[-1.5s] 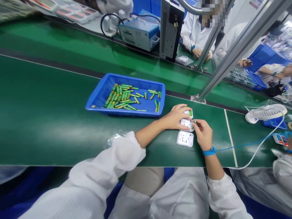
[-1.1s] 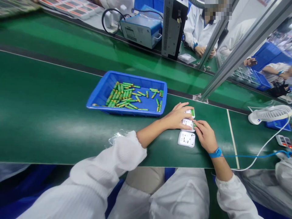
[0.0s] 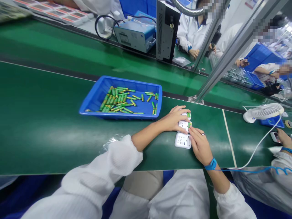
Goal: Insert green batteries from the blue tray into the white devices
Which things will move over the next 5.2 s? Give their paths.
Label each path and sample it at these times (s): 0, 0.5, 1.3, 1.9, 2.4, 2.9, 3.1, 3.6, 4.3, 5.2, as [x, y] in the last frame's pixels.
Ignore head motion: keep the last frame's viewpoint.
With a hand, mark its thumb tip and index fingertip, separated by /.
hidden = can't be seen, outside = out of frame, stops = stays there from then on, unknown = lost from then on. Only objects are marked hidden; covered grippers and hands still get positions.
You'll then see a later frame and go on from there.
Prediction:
white device: [183, 141] [183, 141] [183, 141] [183, 141] [183, 141] [183, 141] [183, 141] [185, 143] [191, 149] [194, 150]
bunch of green batteries: hidden hidden hidden hidden [133, 95] [162, 116] [196, 130] [189, 142] [191, 146] [189, 145]
right hand: [191, 138]/[186, 129] [188, 136]/[185, 124] [154, 111]/[148, 107] [133, 102]/[134, 99] [135, 100]/[131, 98] [161, 121]/[158, 115] [191, 134]/[192, 127] [191, 146]/[187, 146] [193, 148]/[191, 142] [190, 151]/[185, 142]

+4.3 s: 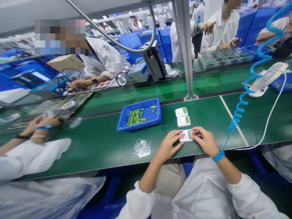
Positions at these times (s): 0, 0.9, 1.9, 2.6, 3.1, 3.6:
white device: [186, 136] [186, 135] [236, 112] [233, 104] stops
white device: [184, 122] [184, 122] [187, 124] [205, 119] [232, 107] [237, 103]
white device: [182, 113] [182, 113] [182, 113] [178, 110] [184, 113] [187, 120]
left hand: [182, 142]/[186, 135] [184, 143]/[185, 136] [182, 130]/[185, 125] [189, 118]/[191, 113] [183, 115]/[186, 109] [186, 124]/[190, 120]
right hand: [192, 136]/[190, 131] [192, 139]/[186, 133] [234, 119]/[229, 111] [209, 124]/[205, 116] [232, 113]/[235, 107] [192, 126]/[188, 120]

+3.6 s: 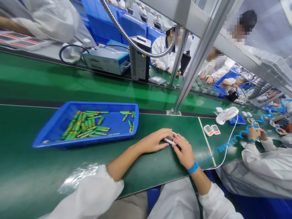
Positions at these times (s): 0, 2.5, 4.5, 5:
white device: [171, 139] [211, 125] hidden hidden
white device: hidden [202, 106] [168, 126] [164, 127]
bunch of green batteries: hidden hidden [124, 128] [174, 126]
left hand: [168, 143]/[174, 140] [162, 133]/[165, 136] [163, 123]/[166, 121] [162, 134]/[165, 122]
right hand: [173, 145]/[170, 138] [201, 105]/[206, 104] [122, 129]/[120, 129] [171, 126]/[170, 127]

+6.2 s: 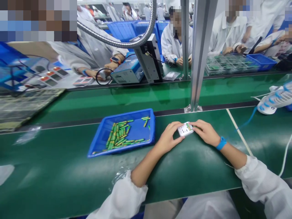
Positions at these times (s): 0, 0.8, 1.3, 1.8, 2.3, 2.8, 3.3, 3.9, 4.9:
white device: [186, 129] [187, 131] [187, 132] [189, 131] [198, 119] [258, 120] [260, 118] hidden hidden
white device: hidden hidden hidden hidden hidden hidden hidden [238, 89] [248, 85]
left hand: [183, 136]/[185, 126] [184, 139]/[186, 126] [184, 138]/[187, 127] [186, 140]/[188, 126] [181, 130]/[181, 117] [182, 131]/[183, 120] [181, 131]/[183, 124] [179, 131]/[181, 126] [179, 130]/[183, 128]
right hand: [193, 128]/[186, 124] [195, 127]/[191, 120] [196, 131]/[187, 126] [192, 131]/[192, 118] [202, 123]/[200, 113] [249, 129]/[246, 118] [213, 99]/[212, 96] [239, 89]/[242, 89] [241, 86]/[254, 84]

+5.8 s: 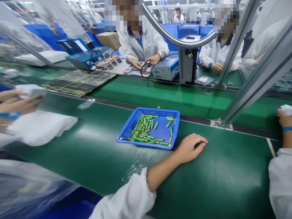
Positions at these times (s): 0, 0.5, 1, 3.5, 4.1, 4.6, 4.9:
white device: [262, 130] [236, 141] [220, 157] hidden [211, 156] stops
white device: hidden [237, 138] [234, 144] [213, 143] [211, 142] stops
bunch of green batteries: hidden hidden hidden [158, 144] [222, 140] [217, 142] [216, 140]
left hand: [204, 144]/[207, 145] [207, 150]/[210, 148] [215, 180]/[222, 166] [206, 140]/[209, 135] [208, 151]/[213, 142] stops

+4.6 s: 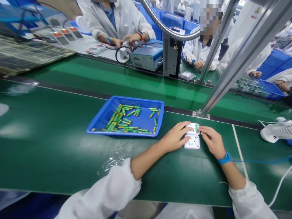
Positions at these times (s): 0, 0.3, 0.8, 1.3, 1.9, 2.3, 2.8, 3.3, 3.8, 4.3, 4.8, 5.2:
bunch of green batteries: hidden hidden hidden hidden hidden hidden hidden [128, 116] [172, 117] [202, 137] [199, 140] [197, 140]
left hand: [189, 137]/[194, 130] [189, 138]/[193, 130] [189, 137]/[192, 131] [189, 137]/[193, 131] [194, 152]/[195, 128] [194, 152]/[195, 126] unknown
right hand: [202, 132]/[197, 131] [201, 136]/[193, 131] [200, 134]/[196, 132] [207, 136]/[203, 135] [199, 126]/[198, 125] [204, 137]/[196, 127] [155, 120]/[152, 119] [131, 121]/[129, 121] [170, 120]/[172, 117] [201, 139]/[200, 139] [197, 142]/[196, 142] [196, 140]/[195, 143]

